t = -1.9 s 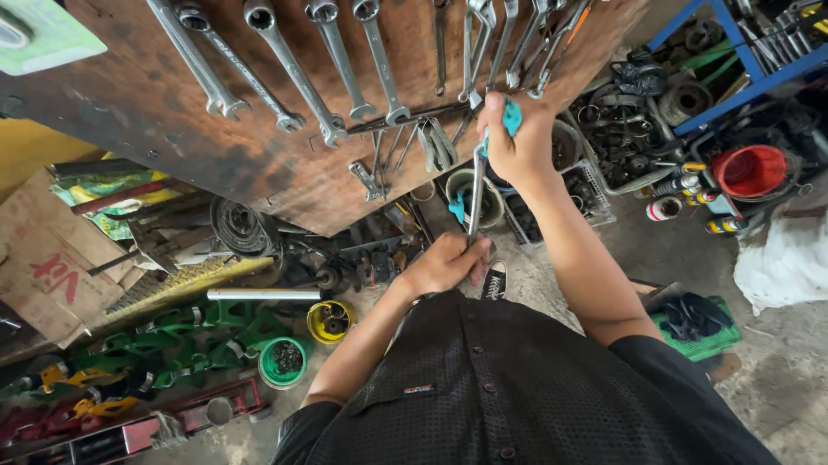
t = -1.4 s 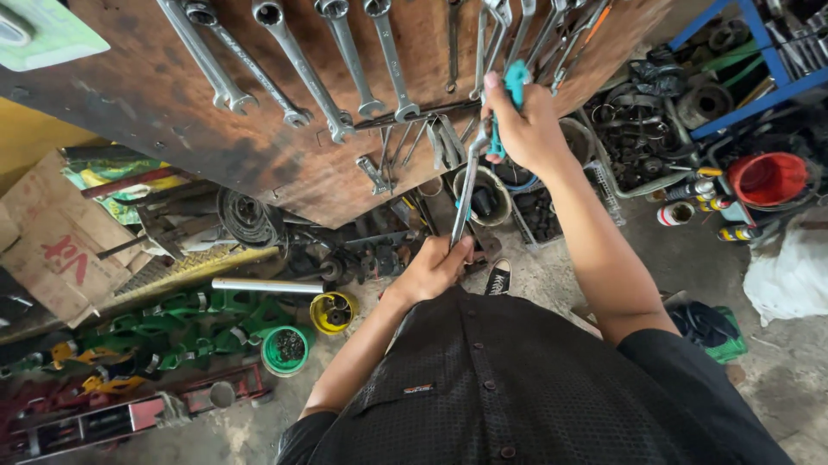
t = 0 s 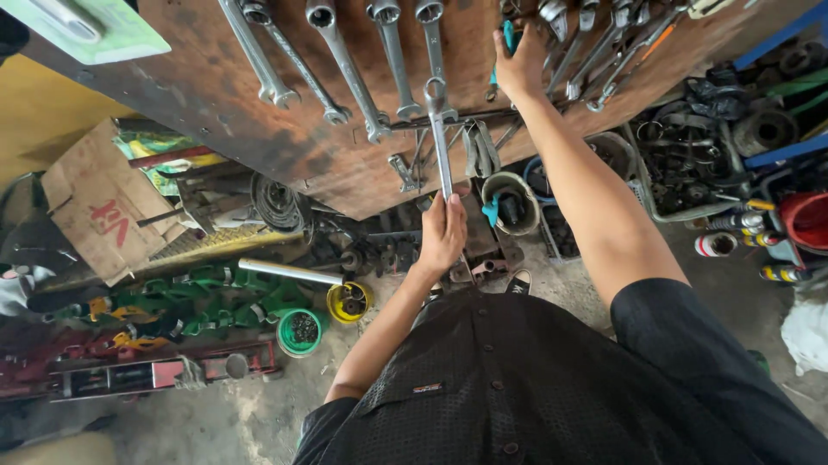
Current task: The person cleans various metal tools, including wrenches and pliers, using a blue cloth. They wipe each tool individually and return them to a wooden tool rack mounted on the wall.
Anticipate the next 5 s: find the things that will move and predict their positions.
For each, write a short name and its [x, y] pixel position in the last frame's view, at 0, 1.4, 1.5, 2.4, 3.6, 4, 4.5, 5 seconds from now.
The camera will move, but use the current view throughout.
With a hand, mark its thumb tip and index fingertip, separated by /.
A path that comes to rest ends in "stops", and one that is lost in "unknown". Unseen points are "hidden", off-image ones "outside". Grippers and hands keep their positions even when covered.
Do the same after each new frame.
teal cleaning cloth: [507, 41] [524, 58] [528, 73] [562, 210] [497, 208] [495, 208] [517, 199] [543, 188]
shiny silver offset ring wrench: [442, 161] [470, 139] [472, 132] [482, 57] [501, 68] stops
large dark offset ring wrench: [501, 54] [517, 73] [516, 93] [554, 230] [509, 175] [504, 214] [487, 257] [491, 259]
left hand: [455, 198]/[466, 195] [473, 168]/[479, 163] [481, 158]/[476, 159] [476, 92]/[476, 94] [485, 219]/[488, 233] [478, 254]/[476, 269] [478, 292]/[473, 286] [472, 303]/[466, 303]
right hand: [495, 31]/[516, 22] [506, 37]/[522, 57] [512, 54]/[524, 64] [557, 192]/[561, 196] [493, 211]/[493, 194] [491, 218]/[498, 202] [485, 244]/[498, 234] [532, 167]/[531, 184]

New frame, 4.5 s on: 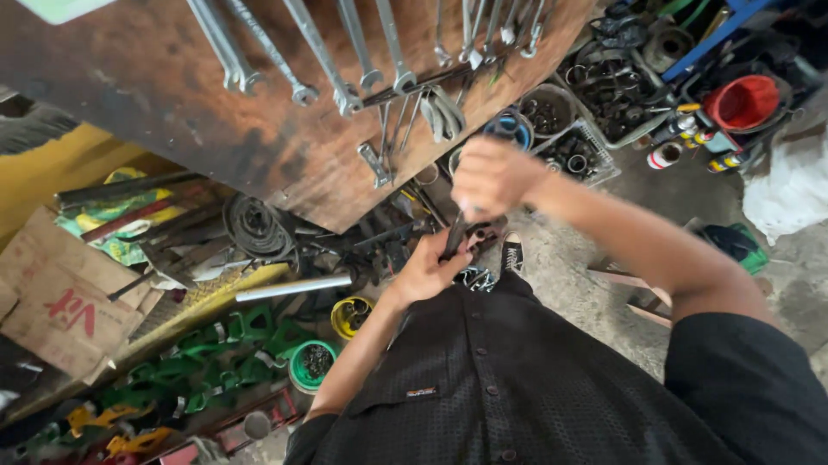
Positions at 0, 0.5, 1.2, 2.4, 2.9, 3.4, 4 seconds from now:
teal cleaning cloth: [482, 146] [504, 126] [476, 141] [452, 127] [446, 118] [432, 109] [447, 91]
large dark offset ring wrench: [466, 213] [469, 207] [450, 214] [425, 197] [415, 190] [415, 187] [424, 191]
left hand: [467, 256]/[461, 252] [463, 266]/[457, 267] [441, 252]/[434, 254] [423, 238]/[419, 256] [413, 238]/[415, 259] [400, 236]/[403, 263] [410, 235]/[415, 262]
right hand: [461, 202]/[472, 190] [488, 106]/[491, 126] [452, 117]/[486, 143] [468, 85]/[444, 112] [463, 107]/[438, 104] [435, 121]/[451, 111] [469, 91]/[455, 83]

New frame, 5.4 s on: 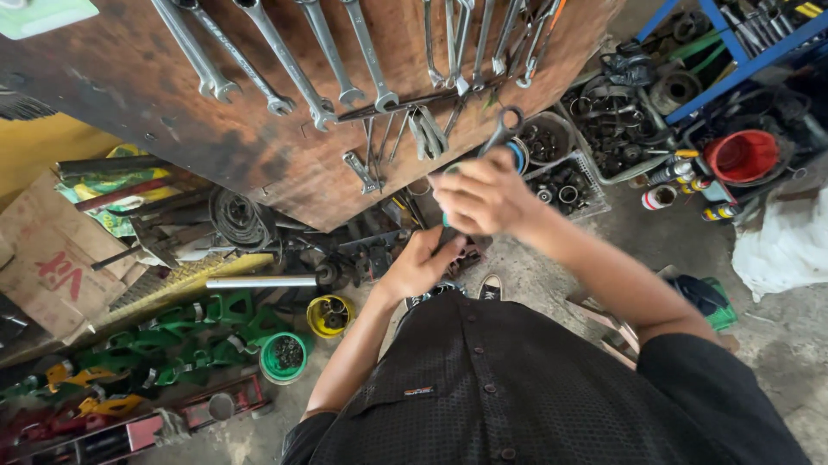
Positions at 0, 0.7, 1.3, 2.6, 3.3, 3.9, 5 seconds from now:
teal cleaning cloth: [448, 207] [453, 204] [460, 211] [557, 103] [521, 137] [452, 196] [523, 84]
large dark offset ring wrench: [468, 187] [466, 198] [444, 203] [486, 195] [475, 200] [458, 210] [469, 176]
left hand: [459, 239]/[455, 249] [456, 245]/[447, 244] [424, 179]/[452, 209] [439, 234]/[427, 262] [446, 234]/[436, 263] [457, 229]/[440, 239] [460, 226]/[451, 242]
right hand: [441, 199]/[446, 195] [454, 205]/[468, 195] [468, 180]/[470, 198] [611, 49]/[552, 80] [489, 127]/[506, 129] [454, 174]/[469, 181] [539, 52]/[522, 73]

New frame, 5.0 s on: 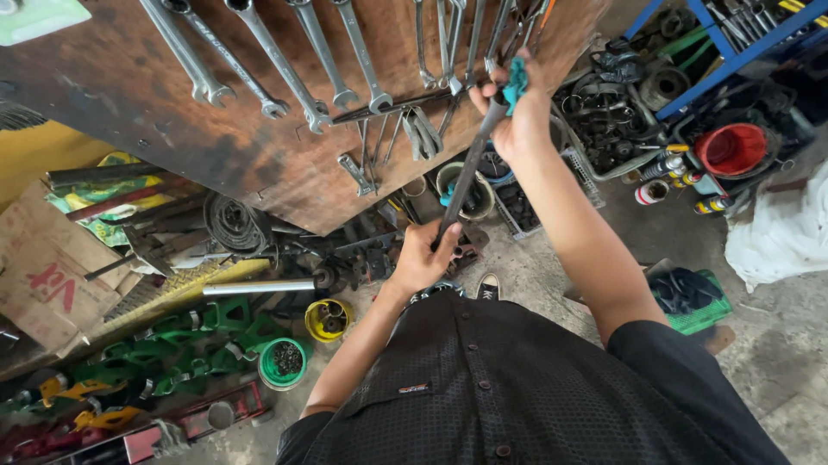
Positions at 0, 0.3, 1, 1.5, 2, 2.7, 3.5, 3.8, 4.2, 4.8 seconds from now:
teal cleaning cloth: [515, 84] [508, 91] [489, 117] [455, 155] [444, 178] [477, 129] [442, 212] [448, 210] [466, 242] [483, 230]
large dark offset ring wrench: [466, 178] [466, 176] [457, 179] [443, 175] [439, 157] [466, 179] [436, 172] [428, 147] [452, 190] [425, 176]
left hand: [459, 229]/[450, 245] [456, 232]/[450, 252] [451, 229]/[448, 252] [450, 220]/[446, 237] [442, 215]/[437, 220] [482, 236]/[473, 240] [451, 163]/[462, 178] [429, 118]/[445, 139] [441, 133]/[456, 148] [403, 125]/[424, 139]
right hand: [530, 52]/[513, 73] [524, 57]/[507, 59] [479, 110]/[483, 94] [448, 152]/[445, 136] [432, 172]/[423, 186] [462, 122]/[455, 125] [427, 227]/[422, 228] [430, 225]/[428, 233] [458, 259]/[452, 271] [473, 222]/[449, 247]

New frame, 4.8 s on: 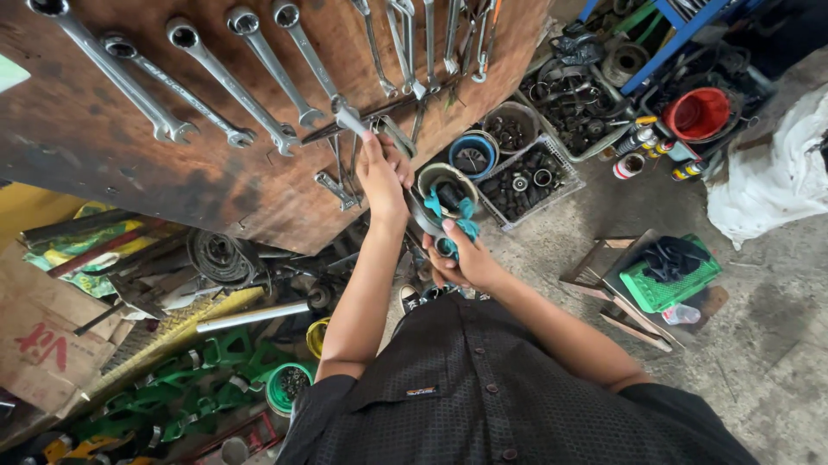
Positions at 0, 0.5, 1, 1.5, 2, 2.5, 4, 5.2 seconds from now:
teal cleaning cloth: [458, 226] [483, 202] [453, 234] [457, 218] [476, 210] [463, 202] [470, 253] [452, 224]
large dark offset ring wrench: [395, 181] [378, 183] [383, 184] [400, 195] [369, 185] [361, 171] [391, 200] [422, 179]
left hand: [366, 134]/[389, 145] [333, 154]/[356, 157] [338, 154]/[361, 157] [359, 162]/[372, 165] [317, 169]/[340, 165] [312, 150]/[339, 143] [356, 159]/[367, 163] [417, 148]/[439, 156]
right hand: [447, 220]/[428, 247] [459, 205]/[470, 204] [457, 249]/[463, 197] [453, 238]/[450, 212] [471, 228]/[470, 205] [469, 211]/[463, 191] [457, 251]/[466, 238] [448, 232]/[433, 232]

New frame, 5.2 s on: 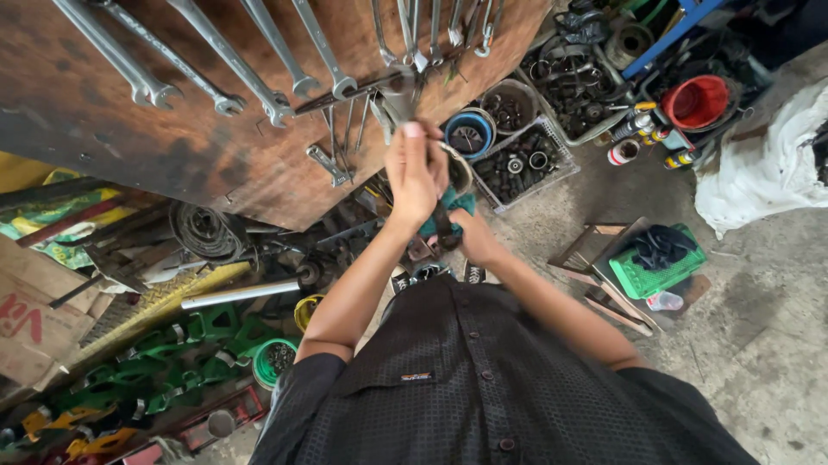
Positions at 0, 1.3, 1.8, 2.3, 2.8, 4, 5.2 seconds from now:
teal cleaning cloth: [452, 209] [463, 239] [515, 179] [514, 184] [520, 206] [487, 189] [463, 177]
large dark offset ring wrench: [424, 161] [441, 182] [460, 209] [463, 215] [462, 218] [440, 229] [438, 223]
left hand: [422, 129]/[444, 138] [440, 159]/[461, 185] [483, 203]/[478, 214] [480, 213]/[478, 215] [474, 215]/[469, 238] [462, 195]/[470, 233] [462, 186]/[467, 209]
right hand: [448, 217]/[432, 216] [441, 269]/[447, 250] [498, 169]/[499, 173] [499, 177]/[496, 184] [513, 208]/[498, 192] [496, 180]/[498, 161] [465, 140]/[465, 144]

